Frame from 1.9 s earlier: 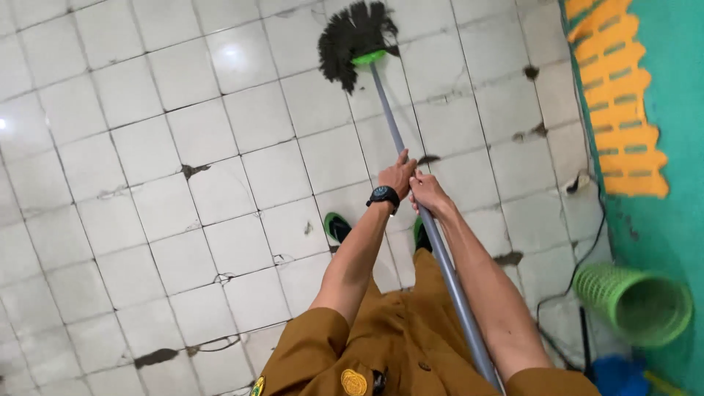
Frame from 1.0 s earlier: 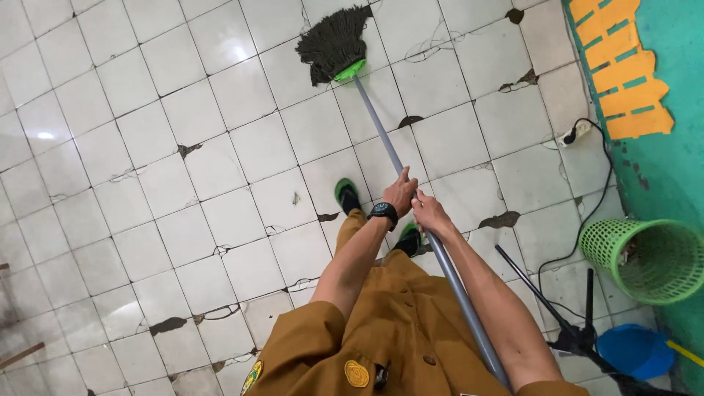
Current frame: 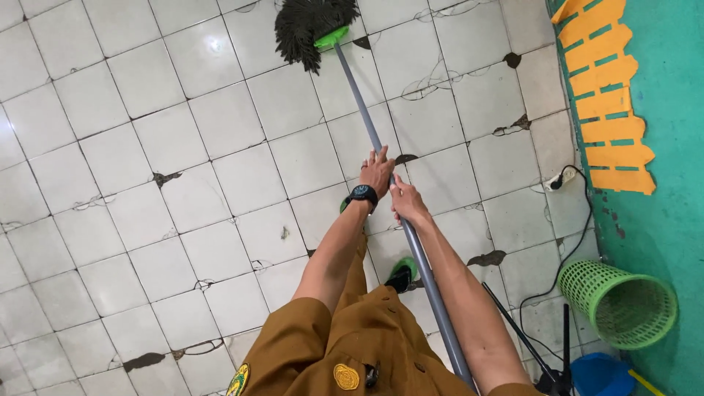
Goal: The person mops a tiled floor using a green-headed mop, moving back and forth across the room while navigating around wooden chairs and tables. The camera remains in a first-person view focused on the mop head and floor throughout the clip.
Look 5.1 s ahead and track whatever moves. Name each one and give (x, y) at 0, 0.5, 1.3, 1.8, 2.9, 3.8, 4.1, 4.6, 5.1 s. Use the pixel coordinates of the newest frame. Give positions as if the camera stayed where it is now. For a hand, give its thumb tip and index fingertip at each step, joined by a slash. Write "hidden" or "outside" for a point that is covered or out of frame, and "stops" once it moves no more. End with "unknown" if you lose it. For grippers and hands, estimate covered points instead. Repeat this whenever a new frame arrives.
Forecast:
green-headed string mop with grey handle: (368, 123) (412, 226) (394, 102) (391, 133) (382, 105) (496, 229) (494, 220) (502, 94) outside
left hand: (391, 174)/(392, 167) (429, 272)/(434, 266) (403, 148)/(410, 142) (404, 163)/(411, 157) (400, 149)/(404, 146) (497, 259)/(511, 248) (478, 251)/(483, 249) (498, 155)/(506, 144) (502, 46)/(500, 40)
right hand: (393, 186)/(393, 177) (443, 306)/(442, 291) (413, 159)/(417, 148) (424, 218)/(416, 192) (400, 171)/(394, 160) (521, 306)/(516, 300) (511, 311)/(505, 303) (537, 167)/(534, 158) (543, 17)/(538, 7)

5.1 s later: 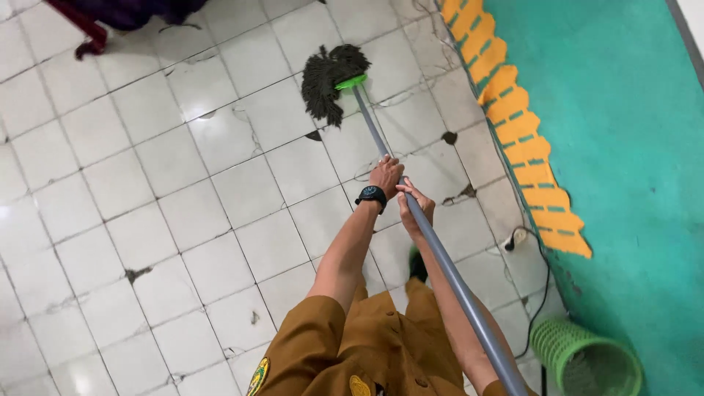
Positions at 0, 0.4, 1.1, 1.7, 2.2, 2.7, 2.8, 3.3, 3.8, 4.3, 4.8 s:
green-headed string mop with grey handle: (375, 134) (367, 143) (287, 322) outside outside outside outside (362, 394) outside outside outside
left hand: (402, 177)/(400, 173) (397, 165)/(398, 165) (325, 290)/(327, 287) (303, 338)/(295, 345) outside (290, 361)/(284, 366) (319, 350)/(313, 352) (389, 324)/(382, 328) (333, 364)/(326, 362) outside outside
right hand: (401, 193)/(396, 185) (406, 189)/(400, 185) (345, 333)/(338, 339) outside outside outside outside outside outside outside outside

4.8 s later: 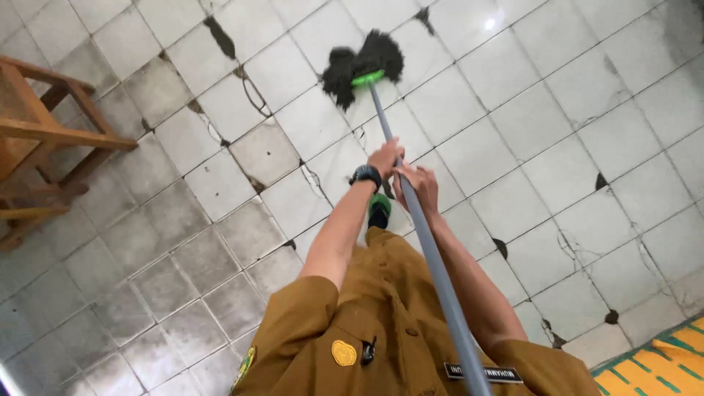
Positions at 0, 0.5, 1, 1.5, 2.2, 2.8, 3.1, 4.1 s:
green-headed string mop with grey handle: (385, 124) (342, 35) (312, 7) (327, 99) (363, 281) (426, 254) (427, 250) (315, 307)
left hand: (407, 158)/(405, 150) (372, 96)/(373, 90) (339, 82)/(345, 76) (328, 153)/(332, 150) (332, 301)/(334, 304) (374, 264)/(392, 271) (379, 265)/(391, 272) (283, 320)/(291, 324)
right hand: (396, 174)/(392, 173) (337, 58)/(332, 58) (289, 28)/(285, 25) (295, 150)/(294, 141) (301, 318)/(304, 314) (369, 280)/(380, 276) (373, 271)/(380, 268) (253, 338)/(264, 334)

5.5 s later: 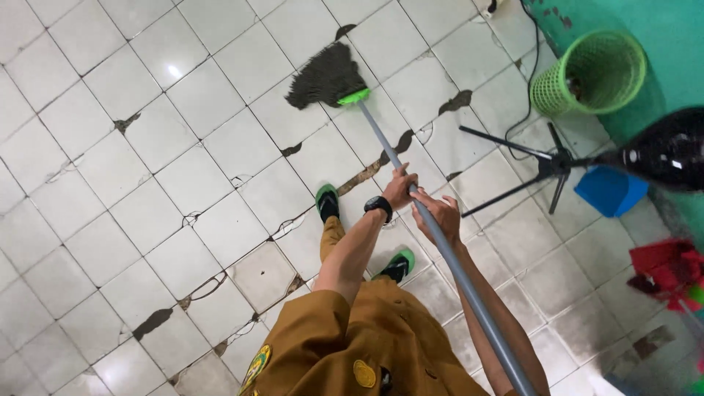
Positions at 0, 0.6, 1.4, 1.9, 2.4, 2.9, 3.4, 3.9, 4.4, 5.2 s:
green-headed string mop with grey handle: (385, 143) (388, 128) (335, 77) (313, 219) (286, 289) (265, 278) (327, 226) (407, 128) outside outside
left hand: (414, 193)/(416, 187) (407, 173)/(407, 168) (352, 133)/(353, 128) (327, 261)/(327, 258) (297, 325)/(299, 323) (282, 318)/(283, 314) (326, 267)/(336, 263) (404, 187)/(413, 180) (454, 32)/(452, 32) outside
right hand: (414, 207)/(411, 195) (402, 184)/(401, 174) (339, 135)/(340, 124) (312, 289)/(314, 277) (272, 366)/(277, 353) (235, 354)/(242, 343) (299, 290)/(303, 282) (394, 181)/(398, 173) outside outside

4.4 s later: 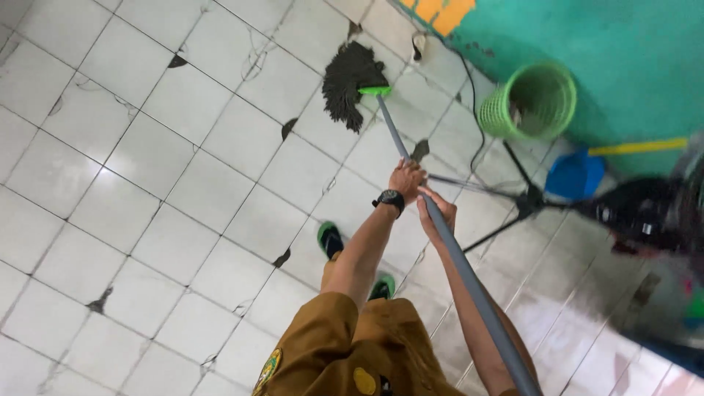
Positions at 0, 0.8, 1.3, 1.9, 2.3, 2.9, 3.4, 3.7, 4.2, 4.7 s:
green-headed string mop with grey handle: (396, 137) (318, 139) (245, 264) (131, 323) (134, 363) outside outside outside outside outside
left hand: (428, 179)/(425, 175) (370, 162)/(361, 160) (302, 237)/(296, 240) (200, 281)/(200, 288) (197, 306)/(197, 311) (302, 365)/(295, 364) outside outside outside outside
right hand: (421, 195)/(419, 186) (377, 185)/(368, 177) (305, 279)/(294, 280) (180, 336)/(169, 340) (173, 385)/(158, 395) outside outside outside outside outside

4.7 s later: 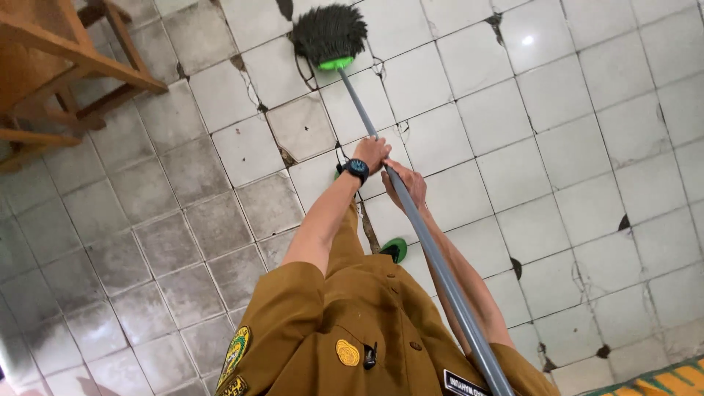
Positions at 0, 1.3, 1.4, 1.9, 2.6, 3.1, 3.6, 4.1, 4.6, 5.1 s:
green-headed string mop with grey handle: (363, 114) (322, 21) (315, 5) outside outside outside outside outside outside outside
left hand: (383, 159)/(384, 153) (350, 82)/(351, 77) (343, 67)/(345, 60) outside outside outside outside outside outside outside
right hand: (382, 173)/(381, 162) (335, 66)/(331, 58) (327, 46)/(323, 38) outside outside outside outside outside outside outside

